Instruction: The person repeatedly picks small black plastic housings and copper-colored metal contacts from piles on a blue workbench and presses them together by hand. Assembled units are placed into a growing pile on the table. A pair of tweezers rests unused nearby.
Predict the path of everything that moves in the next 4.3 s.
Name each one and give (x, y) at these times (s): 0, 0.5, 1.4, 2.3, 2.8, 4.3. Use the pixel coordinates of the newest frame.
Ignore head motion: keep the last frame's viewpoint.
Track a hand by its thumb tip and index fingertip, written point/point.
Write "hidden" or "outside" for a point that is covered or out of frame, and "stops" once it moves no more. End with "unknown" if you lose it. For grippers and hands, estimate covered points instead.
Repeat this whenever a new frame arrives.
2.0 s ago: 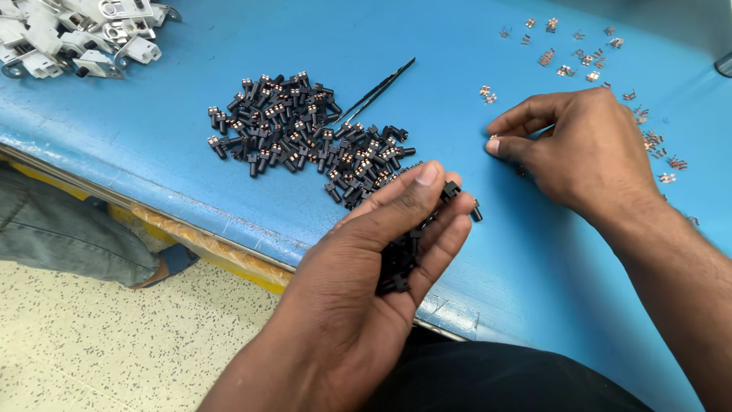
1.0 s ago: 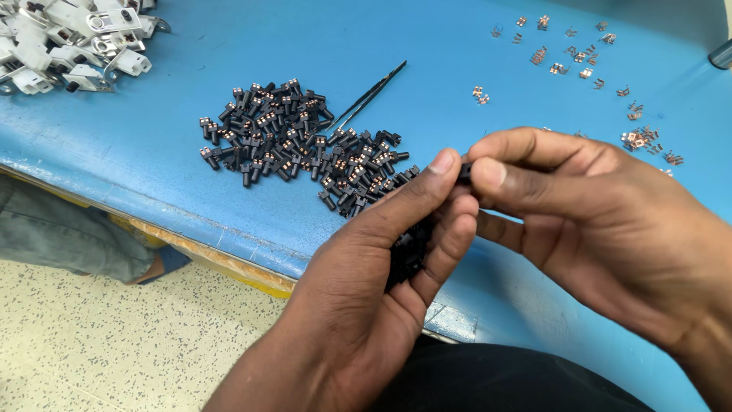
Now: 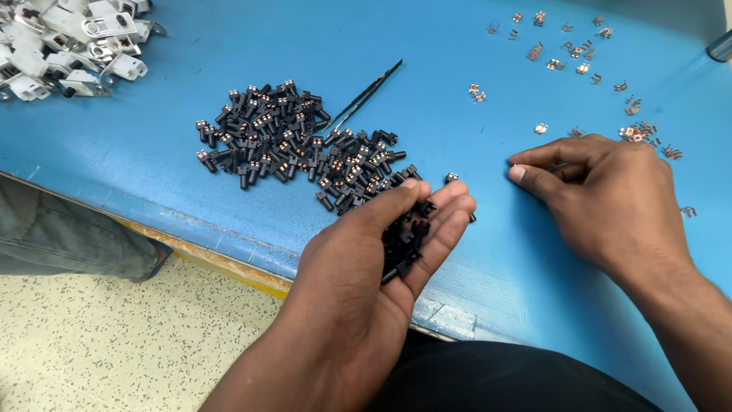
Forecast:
handful of black plastic housings: (403, 243) (402, 240) (419, 252) (409, 258) (424, 242) (432, 264)
black plastic housing: hidden hidden (469, 174) (481, 195) stops
copper contact: (541, 128) (541, 128) (541, 128) (522, 143) (512, 151) hidden
left hand: (402, 195)/(427, 203) (410, 190)/(424, 195) (444, 173)/(467, 173) (433, 201)/(440, 193) (451, 173)/(474, 173) (435, 172)/(461, 200)
right hand: (521, 177)/(524, 170) (504, 184)/(495, 182) (507, 167)/(481, 171) (538, 138)/(543, 124) (536, 157)/(524, 142) (502, 170)/(502, 151)

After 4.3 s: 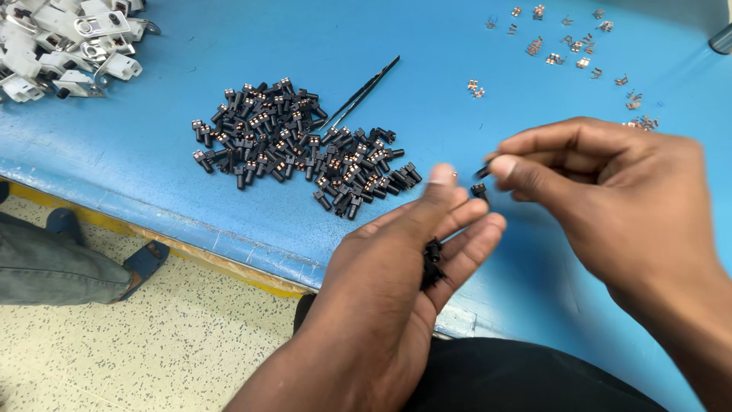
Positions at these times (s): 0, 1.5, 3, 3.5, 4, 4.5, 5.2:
handful of black plastic housings: (431, 263) (421, 247) (410, 244) (408, 243) (413, 239) (415, 252) (420, 265)
black plastic housing: hidden hidden hidden hidden (439, 161) (472, 167) (518, 184)
copper contact: (478, 93) (468, 150) hidden hidden hidden hidden hidden
copper contact: (472, 85) (472, 85) (464, 86) (496, 171) (479, 150) (477, 165) hidden
left hand: (433, 170)/(460, 198) (427, 146)/(457, 171) (388, 159)/(425, 196) (399, 180)/(436, 183) (413, 136)/(457, 173) (442, 141)/(470, 186) (427, 210)/(447, 226)
right hand: (501, 167)/(501, 148) (488, 156)/(485, 135) (474, 81)/(483, 70) (526, 159)/(502, 167) (509, 143)/(485, 141) (505, 157)/(477, 155) (521, 186)/(518, 171)

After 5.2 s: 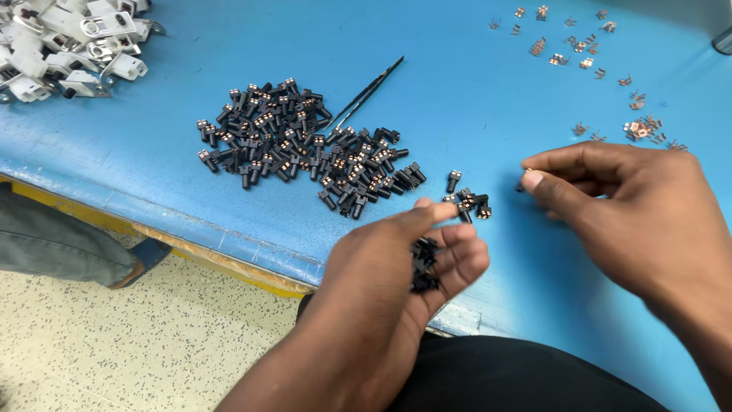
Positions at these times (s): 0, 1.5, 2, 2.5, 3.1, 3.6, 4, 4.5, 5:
handful of black plastic housings: (424, 264) (418, 249) (436, 243) (432, 244) (409, 261) (409, 247) (431, 235) (432, 257) (440, 261)
black plastic housing: hidden (468, 180) (490, 146) (479, 156) (508, 197) (498, 209) stops
black plastic housing: hidden hidden hidden hidden hidden hidden (463, 185) (484, 186) (517, 185)
copper contact: hidden (514, 160) (501, 131) hidden hidden hidden hidden hidden hidden
copper contact: hidden (457, 157) (457, 157) (457, 157) (457, 157) (459, 160) (511, 165) hidden hidden
copper contact: hidden hidden hidden hidden (588, 146) (588, 146) (588, 146) (588, 146) (564, 149)
left hand: (431, 210)/(451, 226) (442, 169)/(465, 179) (460, 127)/(489, 168) (450, 139)/(476, 168) (408, 215)/(423, 206) (394, 207)/(429, 209) (439, 162)/(464, 182) (460, 162)/(475, 201) (447, 205)/(467, 216)
right hand: (525, 186)/(522, 171) (526, 161)/(516, 147) (527, 142)/(514, 113) (501, 164)/(498, 133) (514, 185)/(514, 175) (471, 162)/(476, 159) (531, 148)/(508, 165) (490, 158)/(464, 176) (529, 174)/(524, 165)

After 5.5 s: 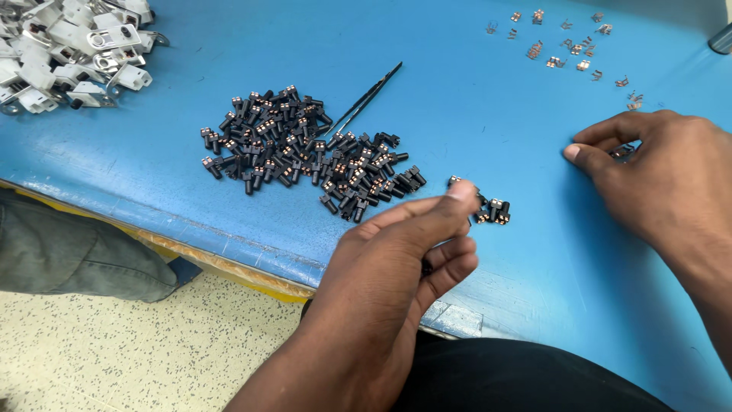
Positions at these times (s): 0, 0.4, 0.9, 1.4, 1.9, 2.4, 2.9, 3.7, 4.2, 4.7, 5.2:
handful of black plastic housings: (428, 265) (432, 245) (442, 243) (445, 243) (433, 246) hidden hidden hidden hidden hidden hidden
black plastic housing: hidden (465, 186) (485, 171) (504, 192) (503, 194) hidden hidden hidden hidden hidden hidden
black plastic housing: hidden hidden hidden hidden hidden (512, 179) (525, 189) (544, 203) (544, 203) hidden hidden
copper contact: (540, 154) (524, 156) hidden hidden hidden hidden hidden hidden hidden hidden hidden
copper contact: (596, 139) (596, 139) (596, 139) (596, 139) (580, 134) (546, 164) hidden hidden hidden hidden hidden
copper contact: hidden hidden hidden hidden hidden hidden hidden hidden (542, 173) (513, 157) (509, 162)
left hand: (460, 186)/(467, 216) (446, 158)/(463, 189) (462, 142)/(476, 192) (432, 224)/(445, 205) (443, 166)/(471, 189) (495, 181)/(516, 181) (488, 223)/(498, 225) (460, 200)/(473, 218) (452, 185)/(474, 191) (468, 170)/(490, 160) (468, 171)/(491, 160)
right hand: (579, 154)/(592, 144) (539, 166)/(535, 129) (492, 184)/(498, 147) (536, 181)/(535, 170) (586, 139)/(589, 138) (557, 135)/(538, 161) (525, 197)/(512, 213) (598, 176)/(598, 161) (568, 168)/(549, 173) (537, 142)/(499, 156) (537, 139)/(492, 162)

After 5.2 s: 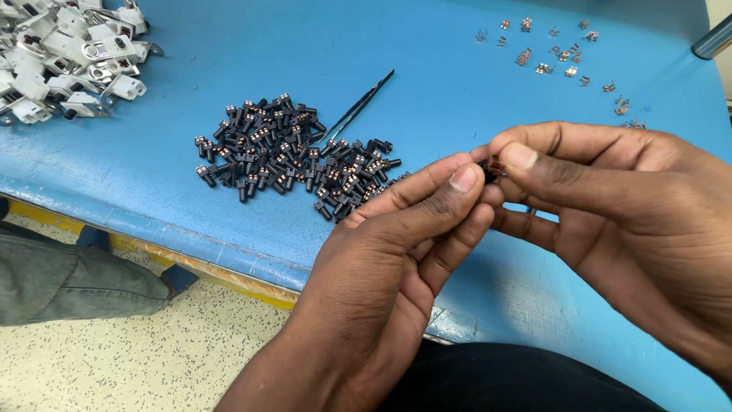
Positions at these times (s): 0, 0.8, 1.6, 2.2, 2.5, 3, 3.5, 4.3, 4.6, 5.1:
black plastic housing: (487, 172) (472, 179) hidden hidden hidden hidden hidden hidden hidden hidden
black plastic housing: hidden hidden hidden hidden (465, 190) (475, 172) (530, 195) hidden hidden hidden
copper contact: hidden hidden (604, 155) (549, 156) (505, 157) (487, 170) hidden hidden hidden hidden
copper contact: hidden hidden hidden hidden hidden hidden hidden hidden (545, 183) (518, 169)
left hand: (458, 177)/(480, 165) (452, 186)/(468, 182) (419, 200)/(432, 211) (432, 199)/(442, 190) (440, 185)/(456, 183) (450, 182)/(462, 165) (459, 234)/(471, 209) (448, 195)/(479, 219) (467, 199)/(481, 223) (459, 181)/(490, 183)
right hand: (524, 144)/(481, 168) (501, 190)/(485, 174) (610, 162)/(619, 145) (576, 160)/(579, 144) (527, 165)/(518, 145) (509, 179)/(501, 157) (540, 195)/(535, 179) (553, 182)/(556, 164) (560, 194)/(558, 182) (545, 173)/(536, 145)

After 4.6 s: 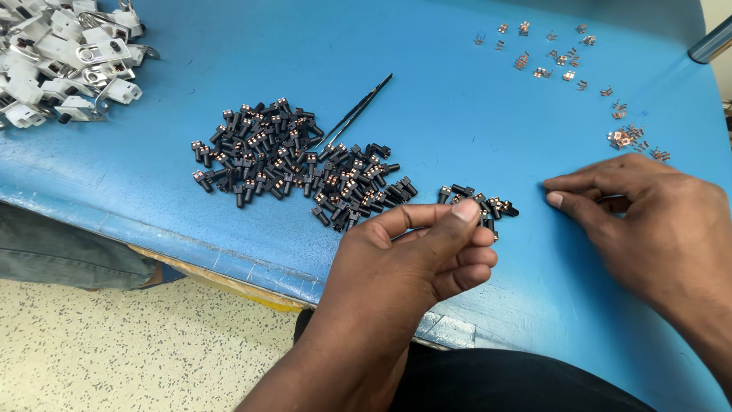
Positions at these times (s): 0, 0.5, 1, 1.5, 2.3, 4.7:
black plastic housing: hidden (467, 221) hidden hidden (530, 219) hidden
copper contact: (543, 187) (517, 175) (504, 194) hidden hidden hidden
left hand: (466, 205)/(480, 228) (458, 188)/(489, 189) (476, 201)/(505, 215) (479, 251)/(474, 264) (511, 257)/(511, 269) unknown
right hand: (559, 198)/(556, 185) (544, 179)/(535, 150) (531, 206)/(523, 170) (517, 248)/(509, 221) (533, 214)/(529, 192) (488, 178)/(476, 167)

